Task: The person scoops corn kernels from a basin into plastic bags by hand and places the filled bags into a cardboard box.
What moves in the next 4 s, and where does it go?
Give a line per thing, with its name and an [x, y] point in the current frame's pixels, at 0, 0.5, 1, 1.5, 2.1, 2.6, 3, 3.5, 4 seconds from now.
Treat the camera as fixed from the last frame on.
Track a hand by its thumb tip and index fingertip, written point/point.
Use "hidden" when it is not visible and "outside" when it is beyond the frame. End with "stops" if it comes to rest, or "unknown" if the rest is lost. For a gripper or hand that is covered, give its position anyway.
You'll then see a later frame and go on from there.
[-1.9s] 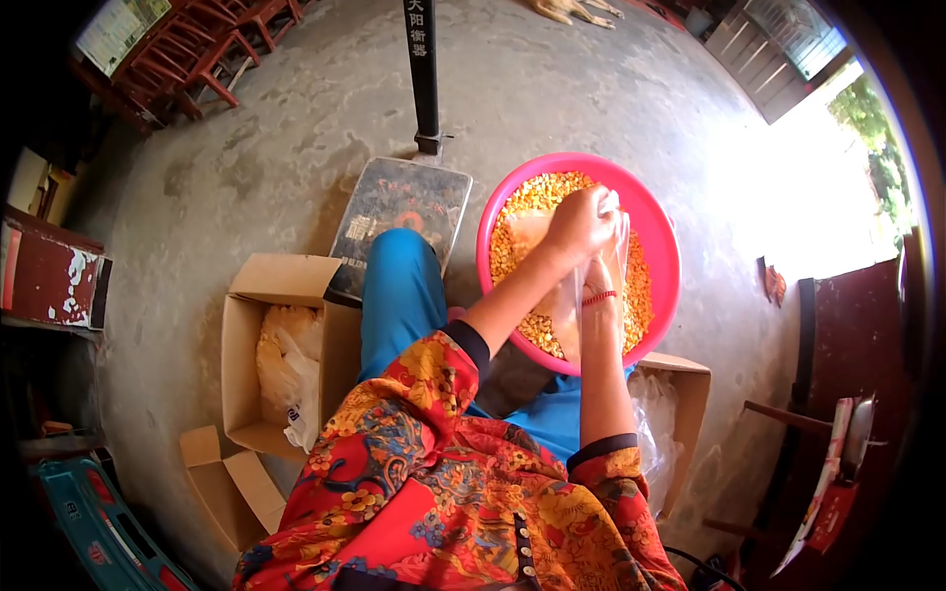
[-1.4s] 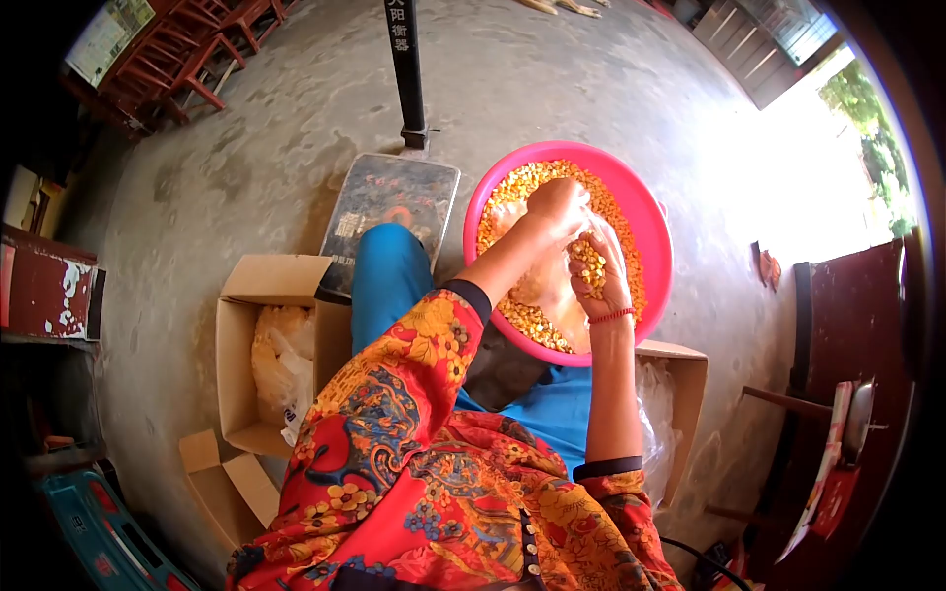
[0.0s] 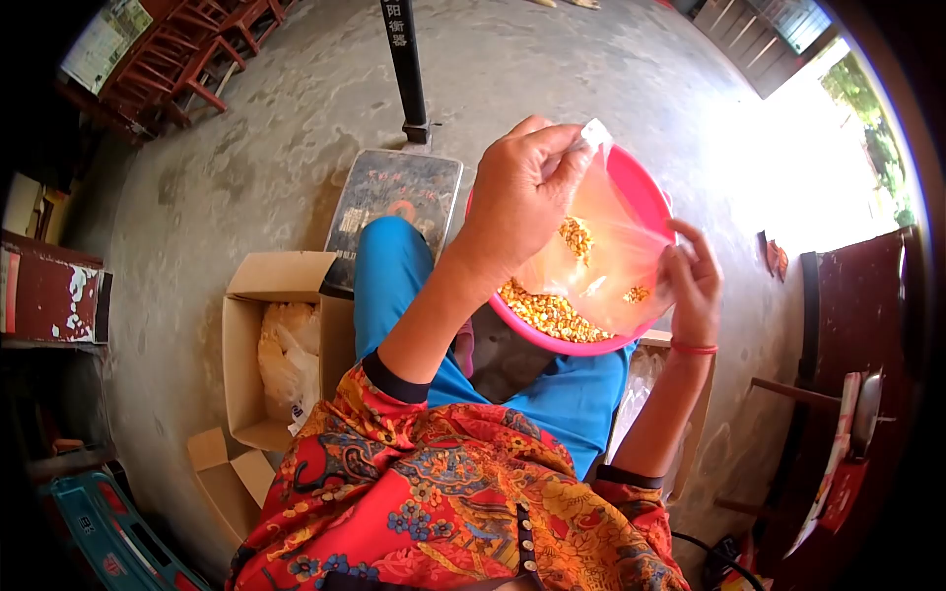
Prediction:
clear plastic bag of corn: [591, 248] [609, 251] [551, 228] [299, 203] [254, 341] [232, 343] [273, 359] [278, 347] [278, 347]
left hand: [589, 156]/[587, 143] [620, 243]/[648, 172] [590, 216]/[599, 195] [284, 170]/[299, 173] [246, 334]/[250, 333] [225, 335]/[221, 336] [314, 389]/[301, 373] [338, 375]/[342, 369] [310, 378]/[309, 372]
right hand: [671, 247]/[668, 222] [682, 226]/[677, 213] [653, 259]/[648, 223] [654, 257]/[649, 242] [624, 257]/[618, 244] [611, 257]/[607, 246] [609, 264]/[605, 254] [577, 270]/[572, 264] [627, 271]/[624, 269]

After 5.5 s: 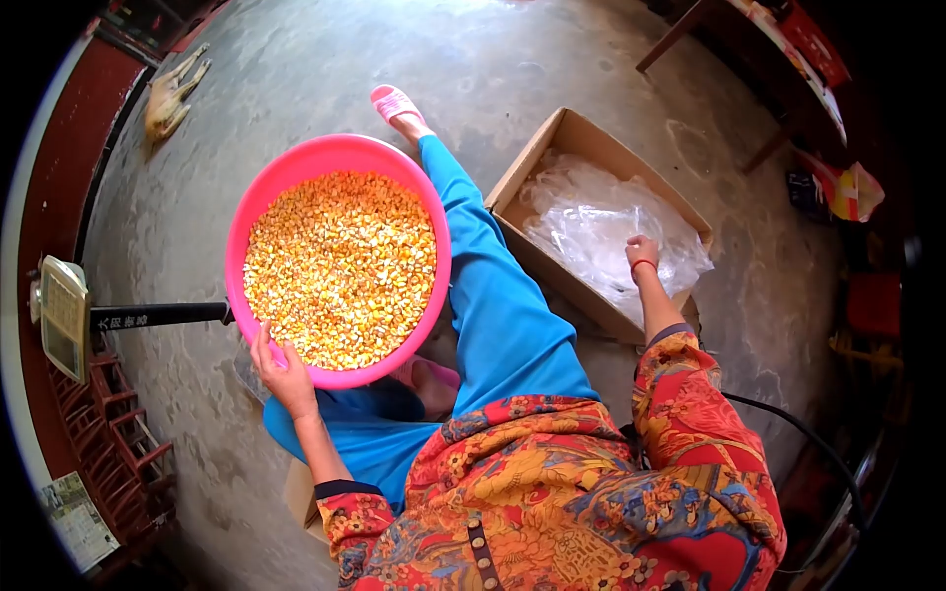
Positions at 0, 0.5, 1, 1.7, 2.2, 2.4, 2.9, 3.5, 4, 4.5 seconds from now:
clear plastic bag: hidden [627, 242] [503, 107] [314, 344] [296, 317] [316, 332] [331, 338] [320, 365] [315, 307] [311, 326]
pink basin of corn kernels: [338, 262] [339, 260] [328, 266] [319, 270] stops
left hand: [284, 346]/[267, 324] [289, 343]/[279, 321] [310, 323]/[300, 301] [297, 341]/[284, 331] [228, 395]/[225, 389] [265, 388]/[254, 378] [277, 384]/[286, 367] [302, 401]/[221, 385] [272, 367]/[270, 353] [256, 352]/[262, 337]
right hand: [629, 250]/[631, 241] [642, 242]/[641, 240] [484, 181]/[467, 163] [357, 354]/[332, 319] [389, 307]/[383, 300] [408, 304]/[392, 302] [337, 344]/[318, 340] [333, 311]/[345, 310] [321, 383]/[305, 377] [322, 329]/[286, 288]

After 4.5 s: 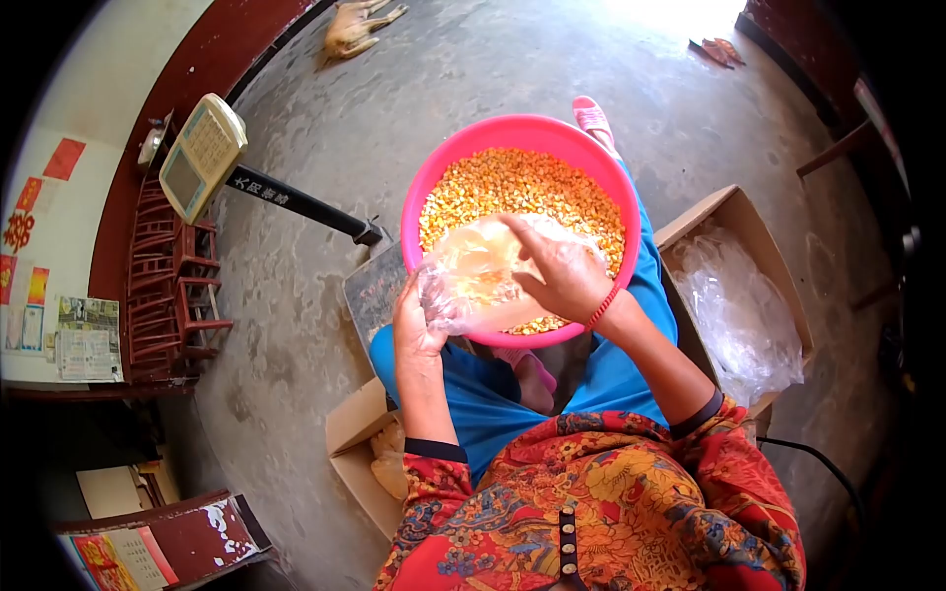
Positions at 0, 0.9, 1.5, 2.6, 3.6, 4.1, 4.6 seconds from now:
left hand: [421, 274]/[432, 263] [430, 258]/[442, 254] [424, 256]/[443, 253] [437, 256]/[440, 241] [446, 272]/[432, 241] [439, 260]/[435, 239] [455, 264]/[451, 243]
right hand: [521, 279]/[507, 228] [519, 214]/[515, 205] [530, 201]/[533, 194] [470, 228]/[469, 234] [528, 241]/[511, 227] [527, 256]/[528, 269] [527, 258]/[504, 239]

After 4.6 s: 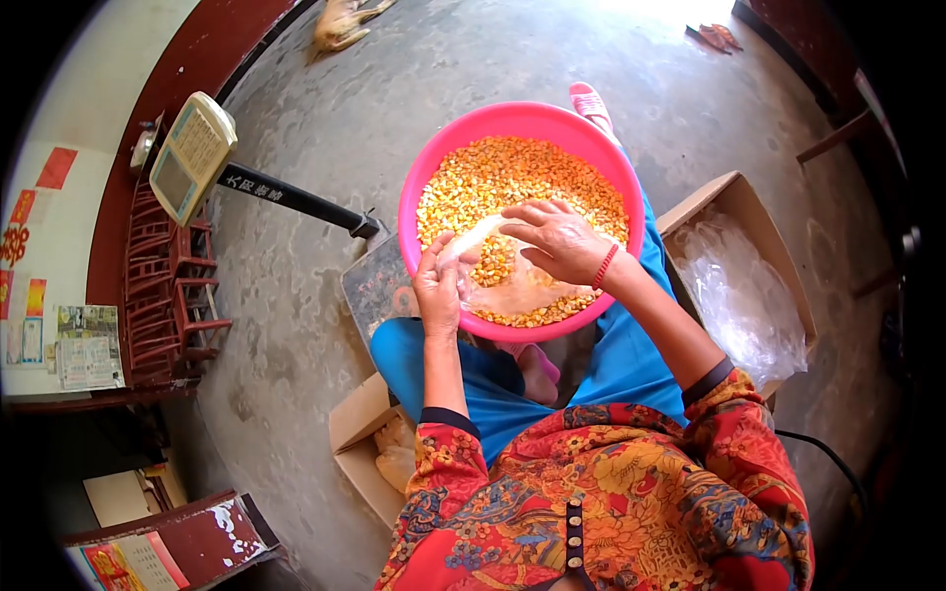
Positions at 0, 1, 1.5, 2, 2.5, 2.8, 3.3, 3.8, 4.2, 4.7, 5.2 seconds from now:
clear plastic bag: [510, 272] [531, 262] [534, 265] [512, 277] [519, 263] stops
left hand: [456, 257]/[450, 235] [456, 253]/[459, 239] [458, 252]/[462, 238] [449, 246]/[445, 230] [459, 253]/[453, 233] [463, 253]/[461, 234] [460, 251]/[458, 236] [468, 251]/[465, 239] [465, 252]/[462, 237] [463, 257]/[458, 236] [478, 258]/[474, 245]
right hand: [530, 249]/[505, 230] [531, 186]/[520, 173] [545, 156]/[539, 162] [459, 190]/[454, 204] [506, 171]/[501, 172] [519, 201]/[511, 184] [526, 191]/[535, 192] [557, 156]/[550, 162] [476, 150]/[473, 157] [474, 233]/[472, 240] [537, 192]/[532, 183]

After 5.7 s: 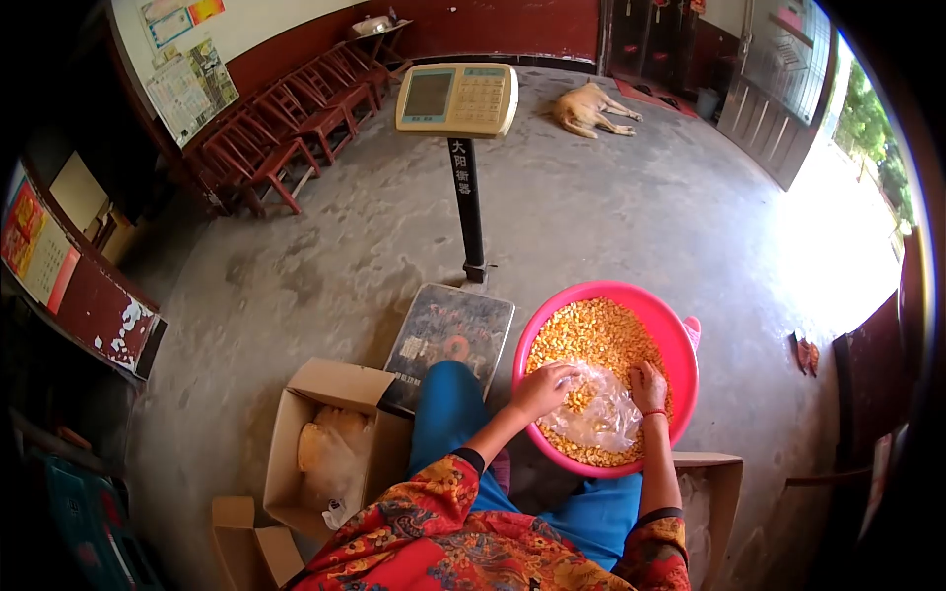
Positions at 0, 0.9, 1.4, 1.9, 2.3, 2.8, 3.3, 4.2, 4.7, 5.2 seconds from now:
right hand: [634, 370]/[635, 369] [603, 347]/[594, 349] [636, 351]/[629, 354] [632, 372]/[632, 369] [659, 363]/[651, 361] [645, 331]/[636, 331] [606, 353]/[596, 362] [626, 371]/[627, 368] [659, 355]/[655, 356] [624, 342]/[616, 346]

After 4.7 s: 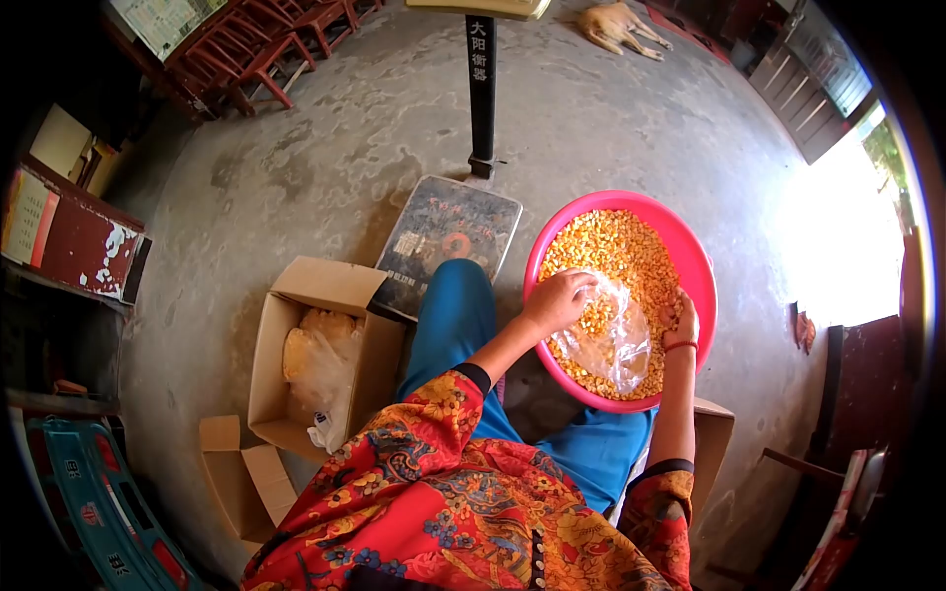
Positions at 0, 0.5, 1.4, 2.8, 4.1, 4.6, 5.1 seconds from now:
clear plastic bag: [608, 331] [602, 330] [603, 330] [587, 331] [599, 330] stops
right hand: [681, 288]/[676, 287] [656, 265]/[647, 268] [639, 300]/[641, 290] [620, 284]/[611, 286] [669, 291]/[660, 292] [688, 267]/[679, 269] [629, 284]/[617, 293]

